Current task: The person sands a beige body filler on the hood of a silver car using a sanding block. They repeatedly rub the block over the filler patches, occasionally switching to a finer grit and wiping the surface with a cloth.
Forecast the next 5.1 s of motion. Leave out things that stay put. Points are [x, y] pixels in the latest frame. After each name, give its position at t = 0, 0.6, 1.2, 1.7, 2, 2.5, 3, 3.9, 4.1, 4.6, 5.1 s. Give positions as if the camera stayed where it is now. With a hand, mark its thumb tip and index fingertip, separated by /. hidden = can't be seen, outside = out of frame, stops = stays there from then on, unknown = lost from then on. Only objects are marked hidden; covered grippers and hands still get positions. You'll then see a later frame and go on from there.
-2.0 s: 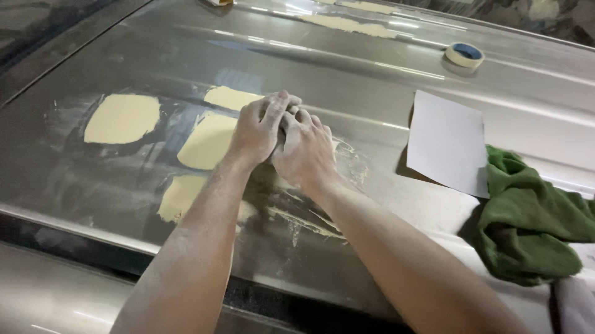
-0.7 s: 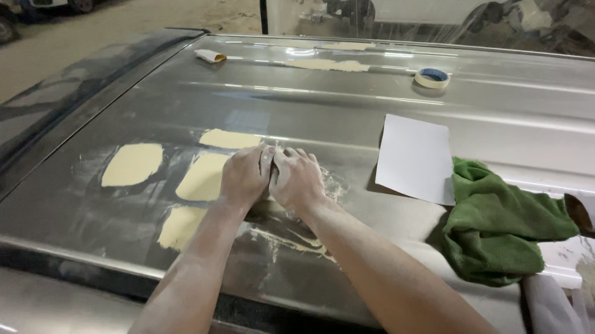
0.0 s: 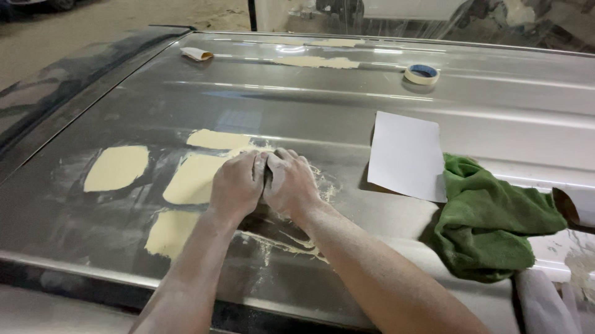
sanding block wrapped in white sandpaper: hidden [264, 172] [271, 175] [277, 188] [283, 183] [285, 180] [284, 178] [279, 177] [282, 177] [258, 198] [274, 201]
left hand: [261, 155]/[261, 165] [258, 130]/[261, 137] [268, 127]/[267, 141] [271, 144]/[271, 155] [280, 150]/[275, 156] [296, 198]/[282, 159] [295, 196]/[282, 165] [288, 186]/[277, 166] [281, 180]/[278, 158] [258, 196]/[256, 182] [283, 194]/[287, 175]
right hand: [266, 168]/[265, 163] [271, 152]/[270, 150] [276, 149]/[277, 151] [280, 159]/[281, 163] [283, 206]/[288, 157] [286, 214]/[294, 159] [301, 204]/[295, 156] [286, 198]/[289, 156] [288, 199]/[296, 154] [306, 166]/[316, 134] [300, 160]/[313, 131]

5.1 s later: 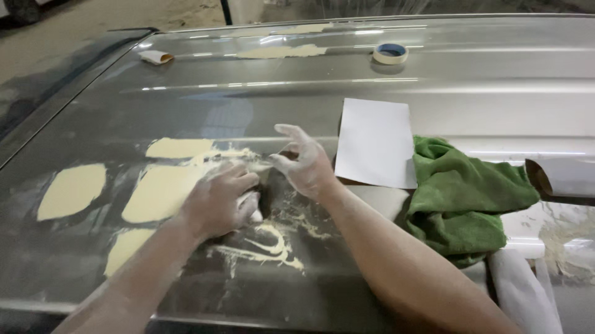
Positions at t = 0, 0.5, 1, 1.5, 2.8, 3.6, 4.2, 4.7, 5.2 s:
sanding block wrapped in white sandpaper: [246, 204] [249, 198] [249, 178] [244, 184] [249, 184] [250, 201] [246, 177] stops
left hand: [255, 196]/[258, 176] [254, 187]/[262, 173] [249, 166]/[248, 163] [248, 185]/[248, 164] [250, 168]/[239, 170] [247, 184]/[241, 182] [240, 158]/[233, 160] [247, 158]/[241, 158] [241, 138]/[238, 147]
right hand: [269, 158]/[281, 126] [272, 157]/[278, 128] [256, 199]/[256, 147] [276, 153]/[277, 118] [253, 215]/[252, 173] [263, 221]/[278, 199] [246, 202]/[261, 173] [275, 191]/[264, 161] [258, 175]/[252, 148]

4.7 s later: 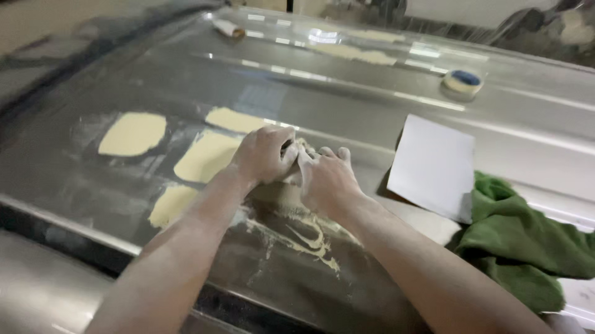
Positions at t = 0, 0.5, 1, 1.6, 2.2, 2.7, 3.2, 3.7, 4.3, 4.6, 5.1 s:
sanding block wrapped in white sandpaper: [294, 167] [291, 166] [293, 162] [293, 163] [295, 178] [296, 181] [285, 174] [284, 165] [300, 179] [305, 187] [356, 140]
left hand: [297, 149]/[290, 148] [296, 129]/[289, 136] [298, 130]/[294, 136] [298, 129]/[291, 131] [299, 151]/[291, 158] [292, 159]/[283, 168] [285, 147]/[279, 148] [288, 134]/[282, 139] [301, 149]/[293, 157] [271, 150]/[266, 144] [341, 215]/[314, 166]
right hand: [313, 188]/[309, 156] [300, 169]/[301, 141] [300, 172]/[301, 156] [288, 169]/[300, 146] [290, 184]/[304, 163] [292, 198]/[306, 178] [280, 180]/[294, 157] [286, 171]/[297, 157] [290, 193]/[304, 176] [316, 204]/[326, 173] [369, 145]/[366, 135]

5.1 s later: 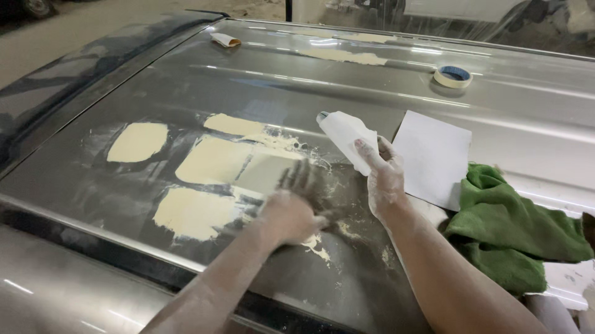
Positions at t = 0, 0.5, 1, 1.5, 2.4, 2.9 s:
sanding block wrapped in white sandpaper: [349, 139] [345, 141] [342, 141] [309, 165] [280, 192] [281, 194]
left hand: [336, 212]/[309, 167] [265, 189]/[258, 192] [351, 235]/[313, 206] [240, 167]/[219, 142] [211, 125]/[209, 124] [224, 121]/[221, 120]
right hand: [361, 143]/[359, 135] [355, 145]/[354, 136] [352, 142]/[351, 135] [315, 178]/[323, 159] [269, 220]/[271, 177] [266, 200]/[276, 180]

